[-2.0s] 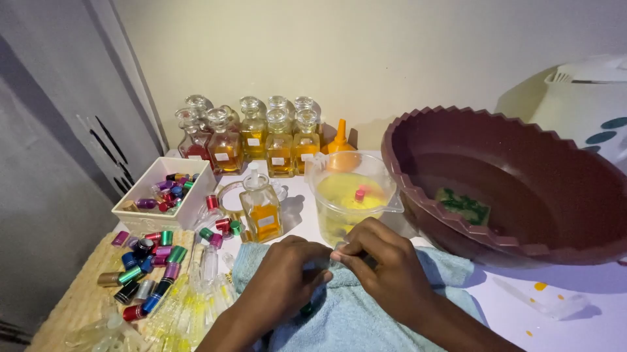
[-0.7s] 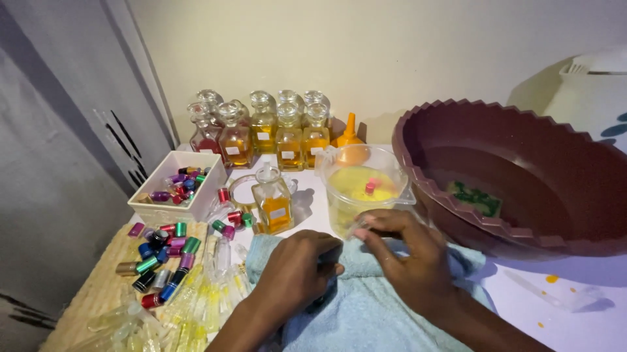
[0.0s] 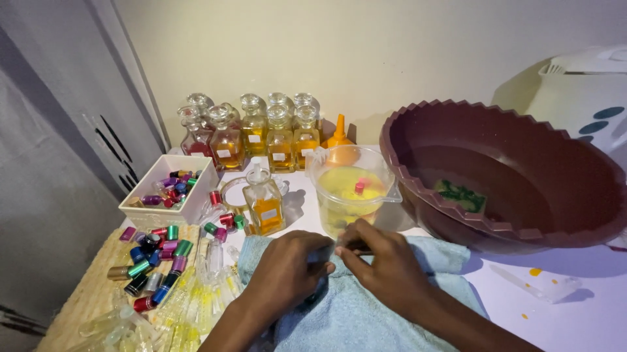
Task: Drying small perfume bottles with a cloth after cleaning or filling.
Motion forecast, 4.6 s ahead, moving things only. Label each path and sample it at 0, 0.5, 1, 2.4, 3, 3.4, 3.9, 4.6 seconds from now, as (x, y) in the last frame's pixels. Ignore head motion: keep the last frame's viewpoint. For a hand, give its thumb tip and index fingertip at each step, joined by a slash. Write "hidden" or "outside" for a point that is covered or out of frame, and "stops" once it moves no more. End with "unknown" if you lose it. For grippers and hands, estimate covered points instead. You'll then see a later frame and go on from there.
small clear glass perfume vial: (339, 244) (343, 240) (345, 253) (348, 232) (351, 225) (346, 241) (340, 245) (343, 233)
left hand: (333, 270)/(325, 261) (330, 269)/(328, 262) (328, 269)/(328, 262) (320, 270)/(326, 271) (323, 266)/(325, 265) (332, 272)/(334, 255) (344, 260)/(336, 248) (326, 265)/(327, 265)
right hand: (338, 252)/(342, 247) (341, 244)/(354, 240) (343, 267)/(347, 255) (346, 237)/(352, 238) (350, 231)/(355, 231) (356, 248)/(349, 251) (351, 252)/(348, 248) (341, 244)/(344, 237)

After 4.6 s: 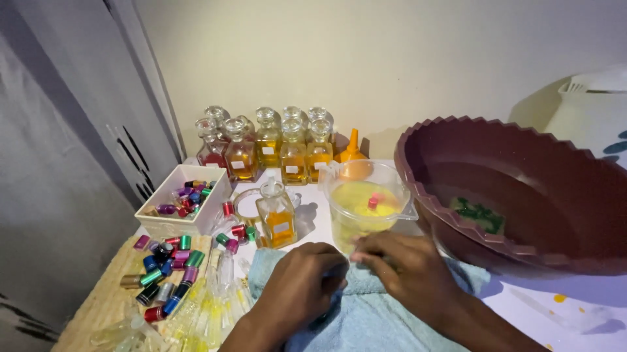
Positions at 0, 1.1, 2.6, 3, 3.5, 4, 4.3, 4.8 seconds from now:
small clear glass perfume vial: (357, 249) (362, 253) (322, 232) (350, 263) (353, 258) (352, 250) stops
left hand: (338, 281)/(338, 281) (339, 285)/(336, 278) (331, 243)/(323, 237) (355, 266)/(357, 259) (358, 260)/(363, 255) (348, 246)/(359, 246) (345, 246)/(343, 274) (344, 245)/(347, 270)
right hand: (354, 260)/(358, 254) (357, 260)/(359, 251) (324, 320)/(345, 313) (353, 274)/(339, 251) (352, 275)/(351, 244) (352, 267)/(357, 262) (349, 270)/(357, 264) (350, 261)/(353, 247)

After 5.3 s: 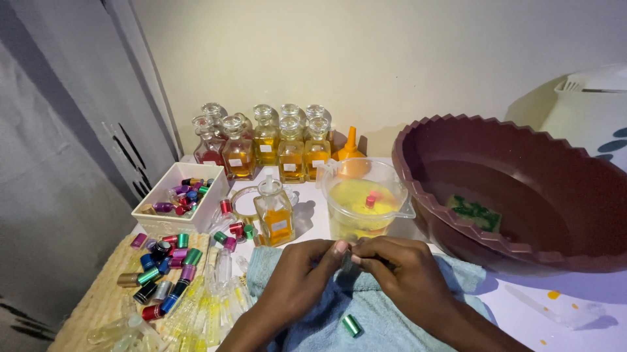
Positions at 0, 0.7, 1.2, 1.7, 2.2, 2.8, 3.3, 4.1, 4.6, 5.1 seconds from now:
small clear glass perfume vial: (348, 258) (349, 253) (348, 255) (343, 256) (347, 252) (351, 251) (358, 247) (345, 262) (345, 263) (338, 263)
left hand: (344, 244)/(334, 273) (344, 242)/(335, 271) (345, 244)/(334, 271) (342, 242)/(332, 264) (338, 240)/(322, 257) (343, 242)/(325, 263) (338, 240)/(336, 257) (340, 278)/(333, 265) (340, 283)/(329, 262) (341, 283)/(328, 259)
right hand: (354, 261)/(352, 255) (353, 261)/(354, 231) (349, 272)/(355, 258) (345, 275)/(350, 268) (358, 261)/(364, 247) (353, 261)/(358, 255) (358, 255)/(369, 234) (349, 268)/(349, 252) (344, 266)/(357, 266) (341, 270)/(338, 259)

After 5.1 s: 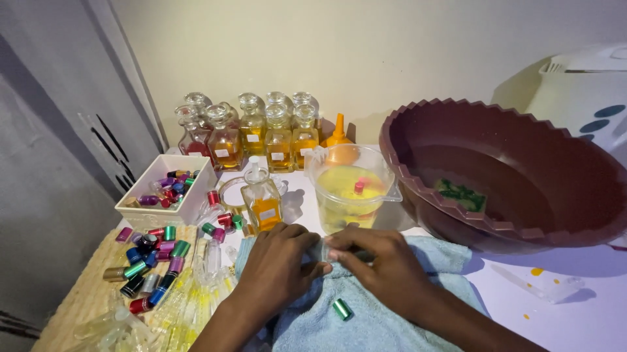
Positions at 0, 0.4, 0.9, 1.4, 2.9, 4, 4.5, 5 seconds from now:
small clear glass perfume vial: (326, 248) (328, 244) (340, 238) (304, 218) (283, 234) (278, 239) (291, 241) (299, 242)
left hand: (331, 269)/(318, 246) (339, 257)/(330, 251) (325, 262)/(314, 250) (295, 267)/(294, 254) (265, 285)/(264, 255) (264, 287)/(258, 262) (286, 283)/(271, 255) (294, 268)/(293, 255)
right hand: (329, 255)/(326, 245) (334, 251)/(330, 231) (333, 252)/(337, 232) (296, 232)/(291, 214) (285, 245)/(284, 228) (277, 246)/(286, 243) (288, 250)/(303, 250) (297, 246)/(314, 250)

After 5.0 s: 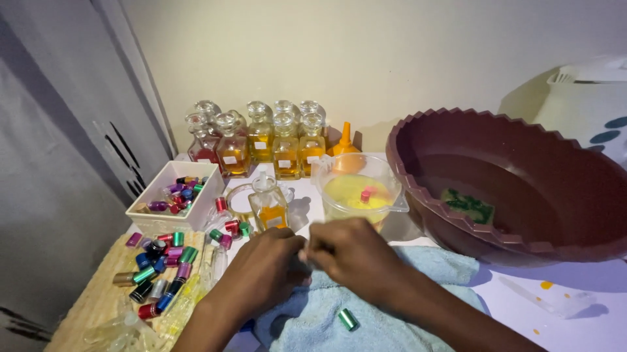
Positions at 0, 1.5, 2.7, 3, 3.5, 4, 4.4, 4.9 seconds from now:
small clear glass perfume vial: (305, 251) (309, 250) (325, 247) (329, 240) (313, 243) (313, 253) (313, 241) (309, 255)
left hand: (299, 276)/(299, 263) (322, 289)/(310, 258) (324, 294)/(320, 253) (324, 294)/(317, 254) (323, 293)/(320, 257) (325, 292)/(318, 261) (311, 281)/(306, 266) (306, 281)/(307, 262)
right hand: (303, 255)/(319, 259) (310, 252)/(322, 255) (326, 249)/(334, 252) (325, 238)/(333, 240) (309, 253)/(312, 243) (299, 266)/(318, 250) (301, 245)/(316, 231) (302, 256)/(320, 258)

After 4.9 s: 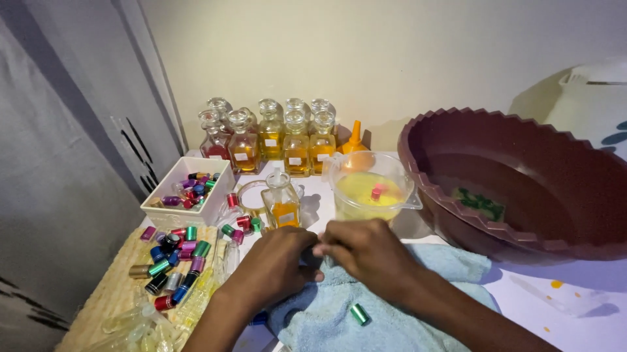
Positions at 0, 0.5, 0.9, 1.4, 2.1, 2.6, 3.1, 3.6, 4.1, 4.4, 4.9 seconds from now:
small clear glass perfume vial: (322, 250) (334, 224) (320, 245) (326, 240) (316, 251) (330, 236) (323, 242) (309, 245) (303, 249) (301, 254) (298, 252)
left hand: (317, 276)/(319, 257) (320, 281)/(322, 256) (317, 276)/(319, 260) (319, 279)/(311, 267) (319, 282)/(308, 263) (331, 246)/(319, 256) (336, 268)/(332, 254) (292, 270)/(297, 270) (290, 272)/(300, 262) (292, 272)/(296, 268) (289, 274)/(292, 269)
right hand: (316, 251)/(333, 253) (337, 223)/(336, 218) (324, 254)/(326, 250) (323, 242)/(329, 240) (320, 260)/(323, 253) (324, 247)/(338, 239) (327, 247)/(323, 231) (318, 244)/(311, 232) (309, 257)/(305, 245) (306, 257)/(297, 247) (301, 257)/(302, 250)

